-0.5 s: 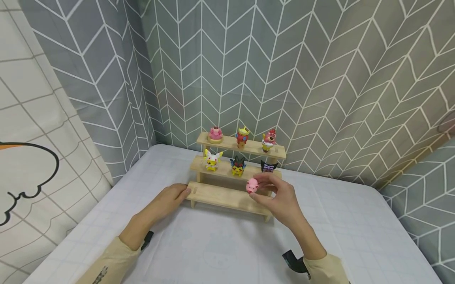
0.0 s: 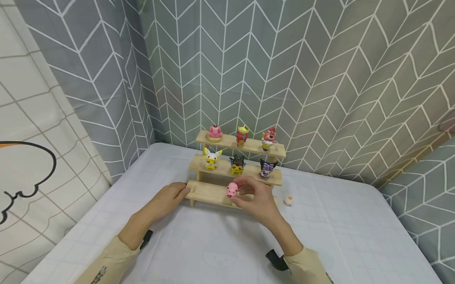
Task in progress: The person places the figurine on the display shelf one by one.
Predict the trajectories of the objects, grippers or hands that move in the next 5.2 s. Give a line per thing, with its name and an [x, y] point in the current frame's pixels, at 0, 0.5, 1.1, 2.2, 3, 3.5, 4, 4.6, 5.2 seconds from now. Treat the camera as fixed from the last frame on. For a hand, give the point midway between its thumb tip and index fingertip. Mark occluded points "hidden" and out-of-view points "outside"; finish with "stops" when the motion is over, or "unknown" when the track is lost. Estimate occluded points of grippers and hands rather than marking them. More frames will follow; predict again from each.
pink pig figurine: [232, 190] [214, 190] stops
right hand: [230, 192] [213, 192] [212, 194] [229, 178] [292, 170] [306, 174] [295, 185] [287, 198] [289, 197]

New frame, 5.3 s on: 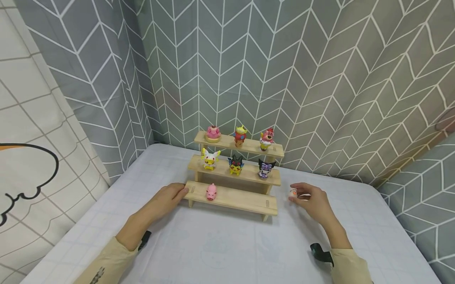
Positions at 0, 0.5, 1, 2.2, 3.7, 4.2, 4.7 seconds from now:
small white chicken figurine: [293, 194] [299, 186] [289, 186] [253, 195] [248, 198] stops
right hand: [291, 193] [297, 185] [286, 186] [249, 197] [251, 196] [279, 182] [296, 180]

